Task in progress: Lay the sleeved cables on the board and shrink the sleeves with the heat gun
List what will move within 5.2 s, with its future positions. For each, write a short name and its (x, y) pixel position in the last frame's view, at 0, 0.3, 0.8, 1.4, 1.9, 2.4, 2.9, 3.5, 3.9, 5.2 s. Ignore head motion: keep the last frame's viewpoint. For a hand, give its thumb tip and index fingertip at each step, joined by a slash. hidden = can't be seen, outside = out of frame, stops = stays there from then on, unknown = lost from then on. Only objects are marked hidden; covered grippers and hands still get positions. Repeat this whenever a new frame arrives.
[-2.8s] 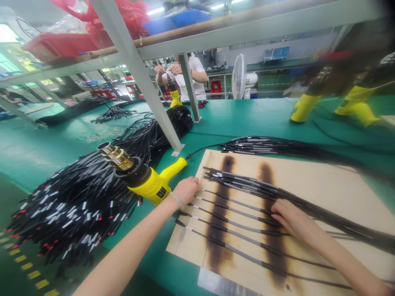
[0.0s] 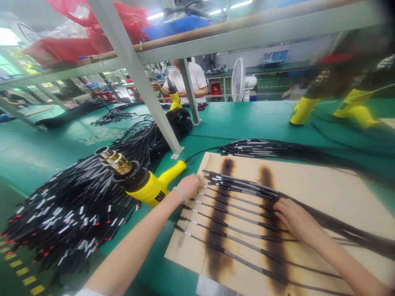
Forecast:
bundle of black sleeved cables: (247, 187) (247, 187) (247, 178) stops
black sleeved cable: hidden hidden hidden hidden (246, 181) (246, 181) (245, 184) (244, 187) (245, 191) (245, 192)
right hand: (278, 210)/(276, 215) (283, 205)/(277, 205) (282, 194)/(275, 192) (287, 196)/(274, 191) (279, 202)/(269, 195) (285, 202)/(277, 195) (286, 203)/(275, 200) (268, 198)/(263, 196) (270, 200)/(266, 202) (266, 198)/(260, 199)

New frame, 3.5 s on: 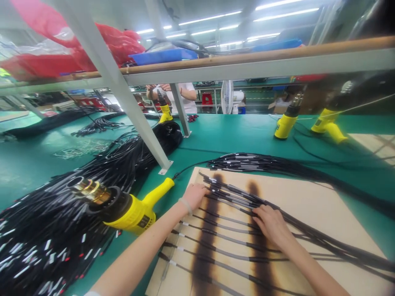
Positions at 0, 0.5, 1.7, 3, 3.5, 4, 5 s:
left hand: (203, 195)/(208, 196) (194, 195)/(200, 198) (189, 197)/(194, 199) (186, 197)/(195, 197) (216, 194)/(216, 198) (214, 192)/(216, 193) (189, 189)/(194, 187)
right hand: (258, 217)/(253, 215) (259, 220)/(256, 222) (255, 218)/(250, 219) (265, 216)/(259, 212) (274, 216)/(267, 216) (272, 212)/(269, 213) (249, 206)/(246, 210)

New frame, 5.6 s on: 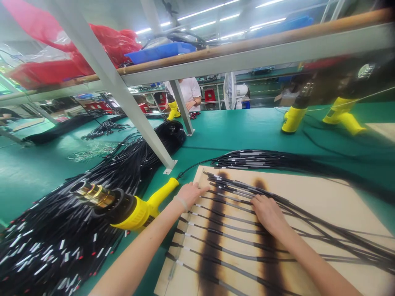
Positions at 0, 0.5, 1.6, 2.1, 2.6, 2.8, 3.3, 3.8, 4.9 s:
bundle of black sleeved cables: (243, 187) (243, 187) (242, 183) (243, 178) stops
left hand: (196, 192)/(208, 187) (195, 193)/(199, 194) (215, 187)/(218, 188) (203, 181)/(208, 183) (198, 181)/(202, 183) (197, 181)/(202, 183) (198, 184)/(204, 184) (199, 182)/(205, 182) (219, 182)/(223, 183)
right hand: (255, 204)/(252, 206) (267, 207)/(263, 209) (272, 200)/(268, 201) (260, 201)/(258, 201) (255, 199)/(253, 201) (253, 197)/(252, 200) (258, 195)/(256, 198) (264, 197)/(262, 197) (270, 194)/(270, 196)

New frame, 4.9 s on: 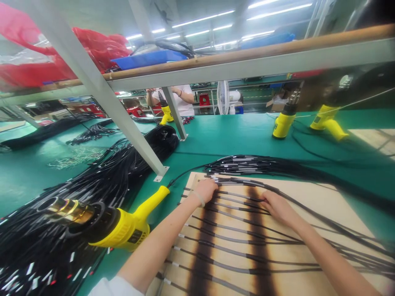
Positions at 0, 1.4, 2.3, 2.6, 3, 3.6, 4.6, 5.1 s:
bundle of black sleeved cables: (235, 181) (235, 181) (235, 181) (235, 181) (235, 181) (235, 181) (236, 177) (238, 170)
left hand: (212, 190)/(216, 191) (200, 183)/(203, 187) (190, 184)/(192, 188) (189, 190)/(200, 179) (192, 195)/(202, 186) (192, 195)/(196, 188) (196, 182)/(194, 188) (197, 183)/(195, 187)
right hand: (263, 202)/(263, 204) (258, 200)/(258, 202) (244, 197)/(243, 200) (244, 197)/(243, 199) (248, 198)/(248, 200) (253, 199)/(253, 202) (249, 189)/(244, 189) (252, 182)/(249, 180)

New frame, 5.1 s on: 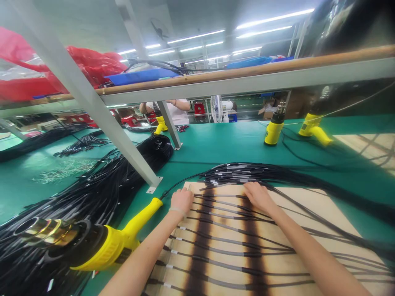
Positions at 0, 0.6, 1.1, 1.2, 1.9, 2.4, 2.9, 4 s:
left hand: (192, 194)/(191, 198) (199, 195)/(203, 196) (186, 191)/(190, 193) (187, 192)/(191, 193) (187, 194)/(195, 193) (185, 196)/(193, 189) (180, 202)/(185, 193) (179, 194)/(184, 189)
right hand: (247, 191)/(244, 189) (248, 203)/(245, 199) (249, 201)/(248, 203) (248, 201)/(247, 203) (250, 202)/(249, 204) (231, 194)/(228, 193) (227, 184)/(225, 183) (243, 199)/(243, 200)

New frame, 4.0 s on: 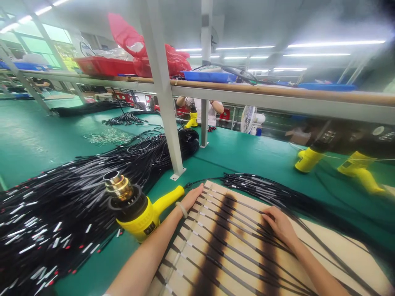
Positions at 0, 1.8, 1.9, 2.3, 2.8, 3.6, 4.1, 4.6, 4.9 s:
left hand: (203, 186)/(205, 184) (205, 189)/(207, 186) (205, 190)/(206, 186) (206, 191)/(208, 186) (207, 192)/(205, 184) (208, 193)/(208, 186) stops
right hand: (264, 214)/(263, 215) (265, 223)/(264, 222) (265, 224)/(264, 221) (263, 231)/(262, 234) (254, 224)/(255, 224) (229, 210)/(229, 209) (239, 226)/(237, 229) (243, 229)/(242, 232) (239, 226)/(238, 225)

